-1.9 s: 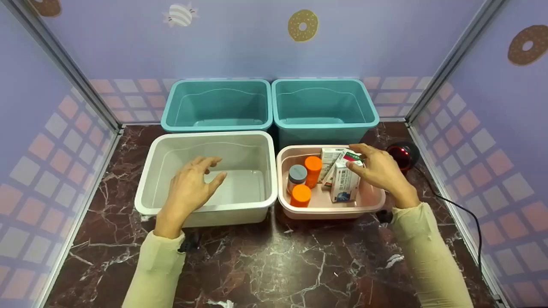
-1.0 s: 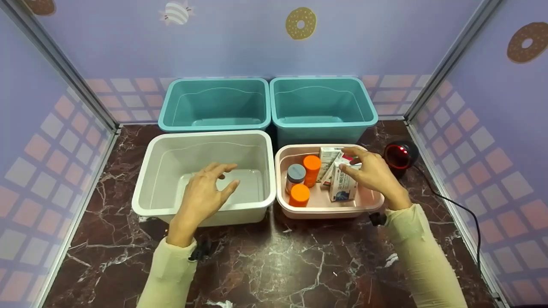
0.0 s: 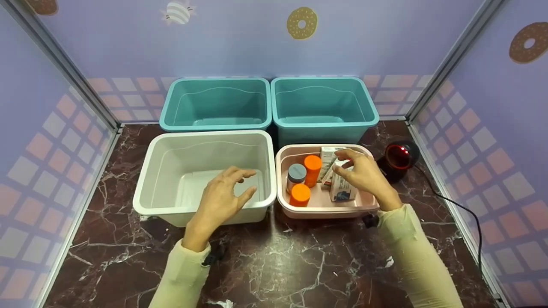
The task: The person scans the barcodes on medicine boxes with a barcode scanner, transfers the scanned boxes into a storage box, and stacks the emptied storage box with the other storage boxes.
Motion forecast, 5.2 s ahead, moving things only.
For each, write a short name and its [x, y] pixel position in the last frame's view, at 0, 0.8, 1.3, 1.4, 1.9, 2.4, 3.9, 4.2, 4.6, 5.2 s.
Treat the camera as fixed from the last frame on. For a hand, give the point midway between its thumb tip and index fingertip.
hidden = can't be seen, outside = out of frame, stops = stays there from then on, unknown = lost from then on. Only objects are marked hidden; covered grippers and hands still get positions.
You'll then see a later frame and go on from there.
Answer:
left hand: [254, 177] [270, 187] [277, 191] [278, 192] [285, 197] [292, 203] [297, 209] stops
right hand: [331, 158] [327, 161] [325, 161] [325, 161] [321, 163] [319, 163] stops

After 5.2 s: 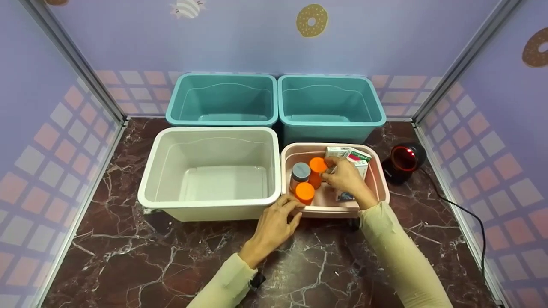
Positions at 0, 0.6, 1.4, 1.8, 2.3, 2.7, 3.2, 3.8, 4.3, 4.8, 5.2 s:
orange bottle with orange cap: [317, 171] [317, 171] [317, 172] [318, 171] [319, 170] [321, 169] [324, 169] [331, 166] [340, 163] [348, 161] [357, 158]
right hand: [320, 163] [318, 162] [317, 166] [318, 164] [319, 163] [321, 161] [324, 160] [333, 159] [343, 154] [351, 152] [361, 149]

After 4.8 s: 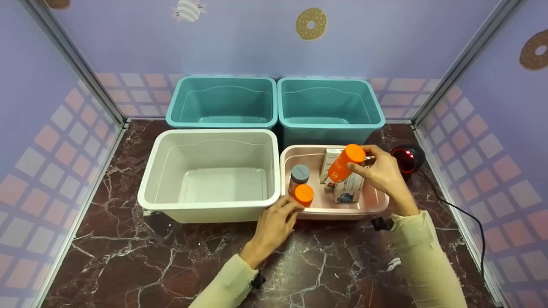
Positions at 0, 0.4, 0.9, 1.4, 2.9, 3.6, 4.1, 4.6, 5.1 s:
orange bottle with orange cap: [347, 163] [356, 160] [371, 158] [385, 157] [402, 158] [404, 162] [405, 159] [402, 152] [397, 145]
right hand: [350, 154] [360, 151] [375, 148] [389, 148] [407, 151] [410, 153] [411, 150] [407, 143] [401, 136]

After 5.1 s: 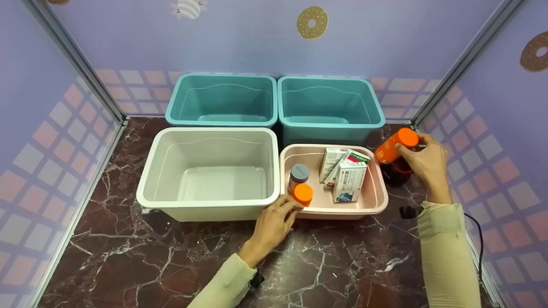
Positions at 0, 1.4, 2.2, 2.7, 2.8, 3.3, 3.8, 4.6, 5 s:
orange bottle with orange cap: [396, 145] [377, 120] [367, 108] [366, 106] [365, 105] [358, 105] [356, 107] [350, 111] [348, 111]
right hand: [401, 137] [385, 112] [380, 104] [377, 102] [376, 101] [367, 101] [362, 104] [357, 108] [354, 110]

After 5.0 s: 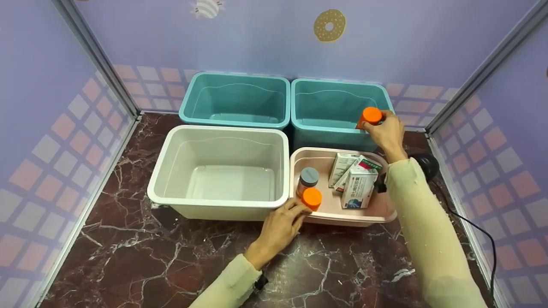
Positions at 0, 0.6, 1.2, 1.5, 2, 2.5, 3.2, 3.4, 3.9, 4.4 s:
orange bottle with orange cap: [368, 119] [345, 127] stops
right hand: [368, 115] [368, 117] [371, 117] [371, 117] [368, 121] [362, 126] [356, 137] [353, 140] [348, 148] [342, 159]

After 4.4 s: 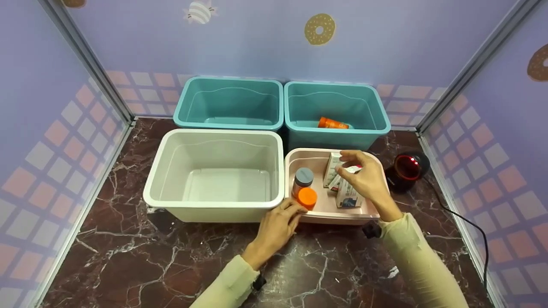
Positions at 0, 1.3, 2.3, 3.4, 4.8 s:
orange bottle with orange cap: [307, 198] [307, 198] [307, 198] [307, 199] [322, 188]
right hand: [335, 158] [315, 183] [308, 195] [303, 195] [324, 182]

